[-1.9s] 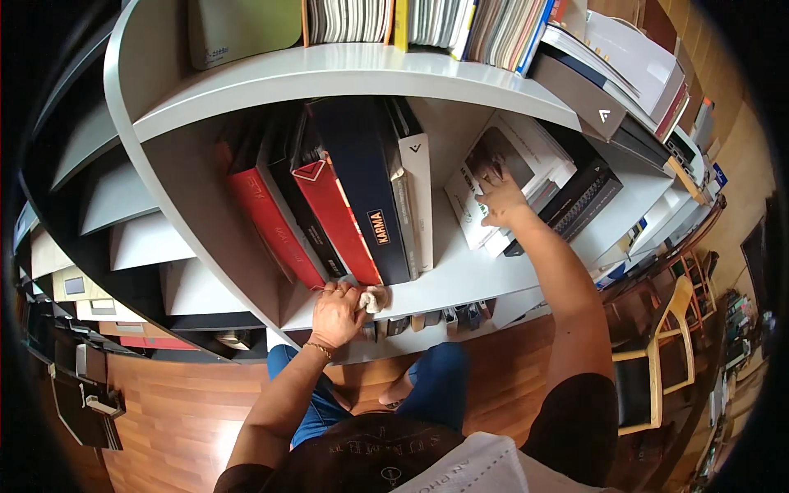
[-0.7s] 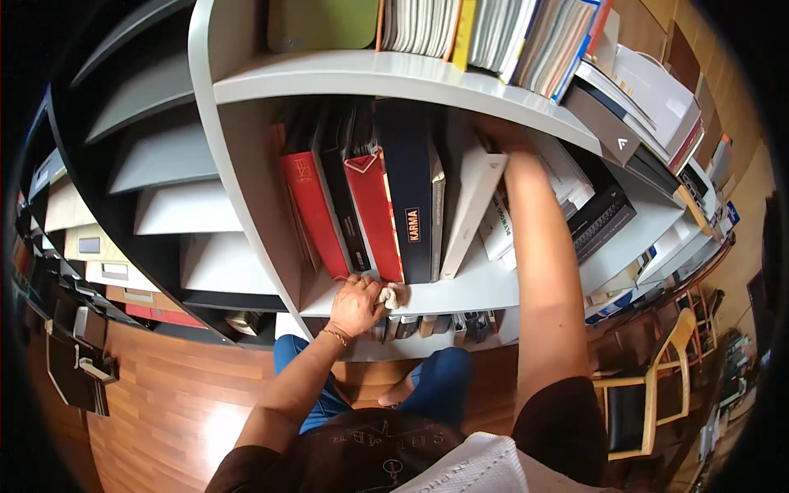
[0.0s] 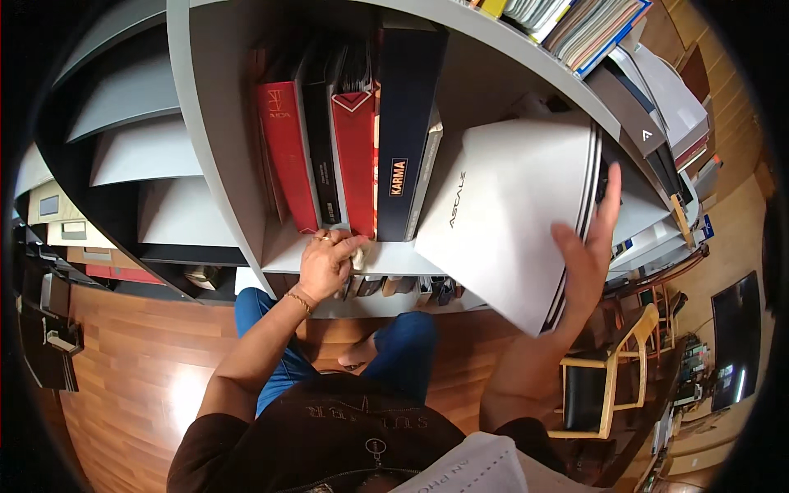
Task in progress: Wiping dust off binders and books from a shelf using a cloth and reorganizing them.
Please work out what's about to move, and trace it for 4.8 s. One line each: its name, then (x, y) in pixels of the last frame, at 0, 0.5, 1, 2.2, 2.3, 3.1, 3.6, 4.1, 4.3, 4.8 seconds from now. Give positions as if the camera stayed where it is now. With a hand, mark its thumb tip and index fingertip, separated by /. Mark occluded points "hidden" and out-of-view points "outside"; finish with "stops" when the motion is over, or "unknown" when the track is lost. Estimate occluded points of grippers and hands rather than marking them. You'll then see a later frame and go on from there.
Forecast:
white dusting cloth: (357, 256) (556, 320) (501, 269) (479, 184) (461, 198) (537, 221) (487, 234) (507, 165) (530, 264) (548, 282)
white ASCALE binder: (512, 222) (511, 269) (511, 267) (484, 287) (484, 289) (483, 272) (488, 257) (477, 274) (482, 244) (484, 266)
left hand: (345, 259)/(364, 239) (524, 353)/(552, 309) (493, 309)/(495, 265) (482, 210)/(472, 207) (464, 220)/(455, 221) (533, 255)/(533, 246) (537, 295)/(547, 294) (527, 188)/(521, 192) (535, 324)/(537, 322) (552, 274)/(556, 273)
right hand: (559, 223)/(602, 167) (533, 358)/(573, 299) (512, 359)/(551, 313) (486, 371)/(510, 345) (489, 371)/(513, 348) (472, 353)/(524, 312) (466, 357)/(494, 360) (471, 358)/(478, 363) (469, 357)/(488, 326) (476, 363)/(504, 327)

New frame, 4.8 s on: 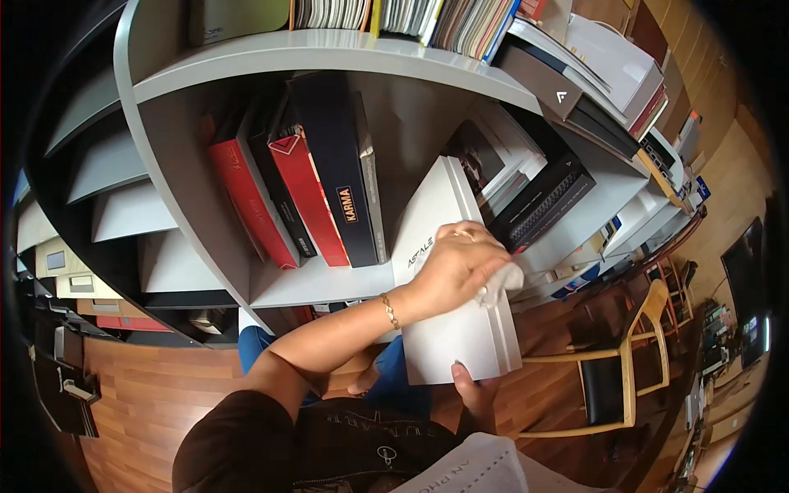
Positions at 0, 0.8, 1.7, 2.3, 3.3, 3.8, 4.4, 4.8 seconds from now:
white dusting cloth: (501, 281) (486, 290) (413, 218) (399, 304) (437, 294) (483, 180) (401, 261) (396, 285)
white ASCALE binder: (454, 277) (443, 264) (452, 288) (457, 301) (480, 202) (460, 156) (440, 186) (458, 192)
left hand: (503, 272)/(508, 270) (482, 342)/(498, 318) (424, 254)/(424, 232) (404, 319)/(400, 304) (431, 275)/(455, 284) (478, 208)/(470, 170) (398, 274)/(388, 262) (377, 290)/(383, 267)
right hand: (453, 372)/(477, 334) (470, 381)/(470, 357) (474, 370)/(509, 336) (483, 378)/(513, 340) (513, 126)/(507, 130) (463, 96)/(473, 75) (451, 89)/(459, 71) (479, 95)/(484, 76)

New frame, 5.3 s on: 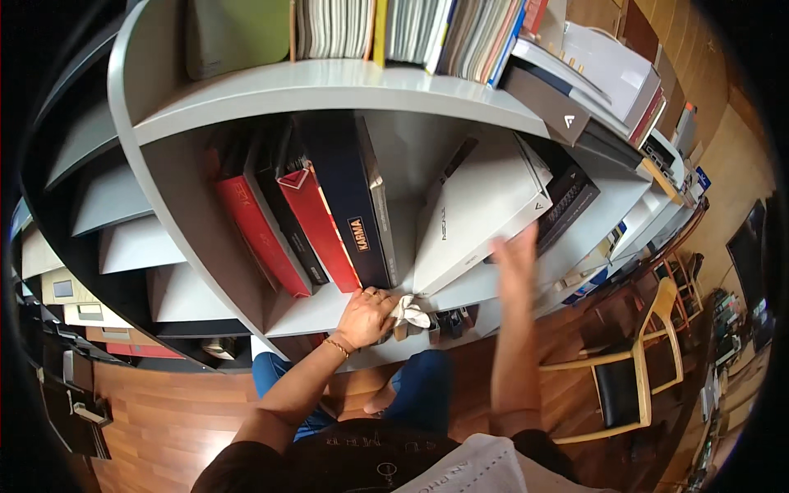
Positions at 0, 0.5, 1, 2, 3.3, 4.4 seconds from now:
white dusting cloth: (411, 313) (412, 307) (411, 304) (411, 312) (391, 297) (513, 334)
white ASCALE binder: (478, 210) (483, 189) (487, 178) stops
blue and gray BẢNG MÀU sample book: (381, 222) (381, 222) (381, 222) (376, 221) (481, 277) (453, 314)
left hand: (391, 320)/(397, 298) (390, 314)/(397, 290) (392, 313)/(397, 291) (393, 320)/(396, 299) (384, 310)/(384, 287) (486, 352)/(499, 327)
right hand: (492, 227)/(524, 200) (451, 224)/(480, 214) (473, 210)/(501, 209) (359, 179)/(360, 159) (507, 299)/(536, 253) (508, 376)/(523, 339)

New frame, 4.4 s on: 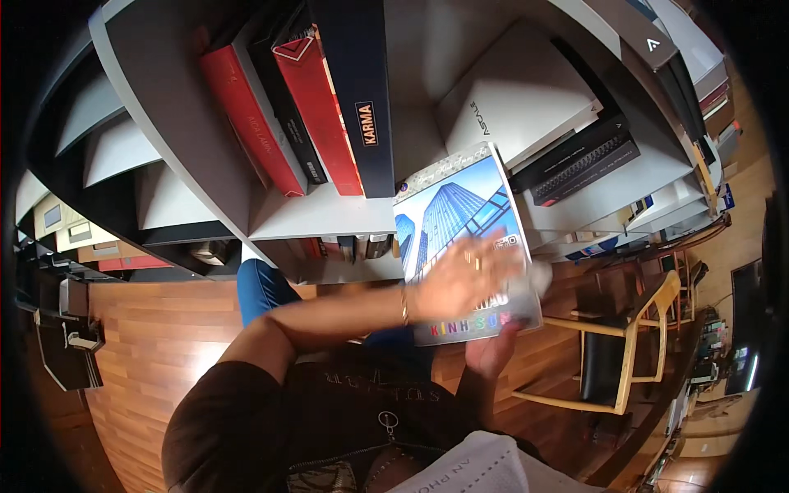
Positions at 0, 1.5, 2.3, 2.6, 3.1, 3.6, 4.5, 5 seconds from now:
white dusting cloth: (528, 277) (449, 209) (519, 288) (445, 198) (423, 203) (493, 302) (479, 208) (501, 315)
blue and gray BẢNG MÀU sample book: (462, 240) (461, 249) (460, 252) (460, 259) (461, 251) stops
left hand: (494, 290)/(514, 265) (440, 242)/(446, 215) (487, 294)/(504, 270) (441, 229)/(444, 202) (413, 232)/(416, 207) (463, 308)/(482, 286) (461, 237)/(470, 215) (471, 323)/(493, 305)
right hand: (514, 325)/(534, 286) (501, 311)/(495, 288) (509, 316)/(499, 292) (503, 317)/(495, 295) (507, 312)/(499, 289) (533, 320)/(508, 287) (535, 319)/(506, 285) (540, 328)/(513, 288)

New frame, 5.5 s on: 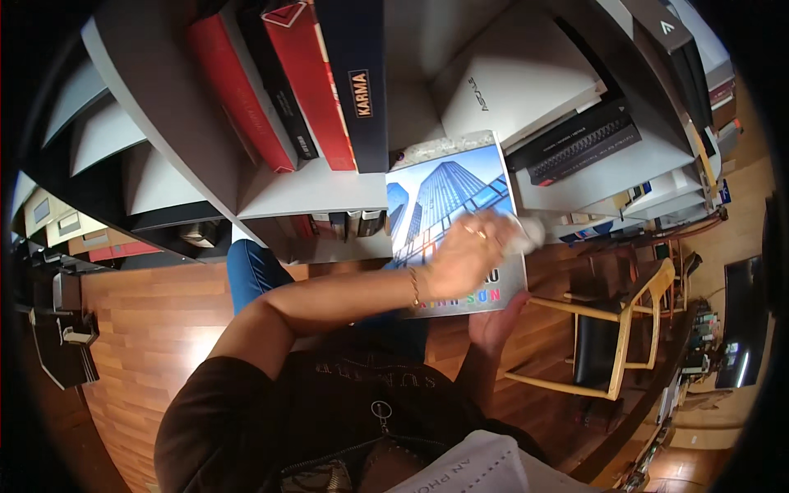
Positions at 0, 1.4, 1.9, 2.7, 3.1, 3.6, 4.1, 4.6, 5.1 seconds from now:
white dusting cloth: (523, 234) (414, 315) (453, 278) (312, 145) (304, 143) (310, 145) stops
blue and gray BẢNG MÀU sample book: (454, 224) (475, 230) (493, 163) (475, 93) (466, 81) (482, 77) (493, 78) (501, 80) (491, 77)
left hand: (490, 244)/(500, 219) (426, 275)/(446, 286) (455, 213)/(483, 237) (326, 166)/(316, 160) (317, 159)/(310, 149) stops
right hand: (528, 293)/(505, 258) (509, 300)/(534, 260) (494, 228)/(549, 169) (511, 52)/(506, 49) (399, 139)/(414, 145) (431, 126)/(435, 134) (450, 133)/(468, 133) (460, 134)/(483, 126) (410, 94)/(420, 82)

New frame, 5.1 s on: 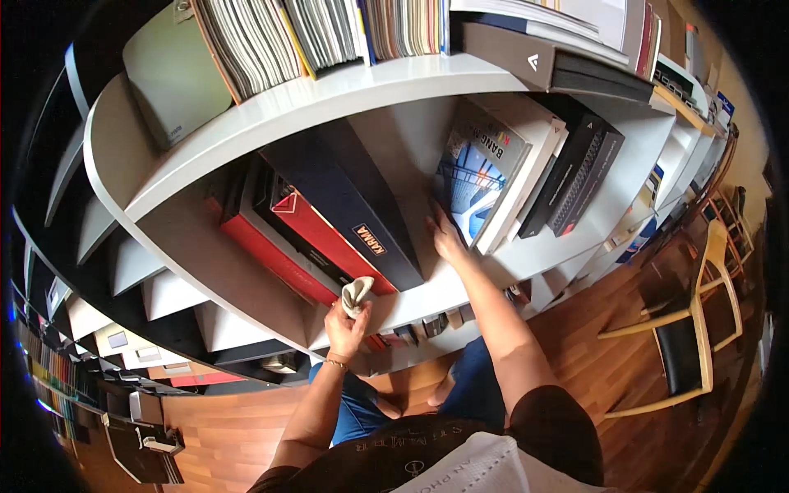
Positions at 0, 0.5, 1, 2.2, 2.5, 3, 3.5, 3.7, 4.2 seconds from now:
right hand: (424, 218)/(430, 201) (433, 211)/(423, 200) (609, 397)/(505, 488) (572, 419)/(500, 486) (559, 455)/outside (543, 473)/outside (515, 482)/outside (524, 482)/outside (264, 220)/(262, 178)

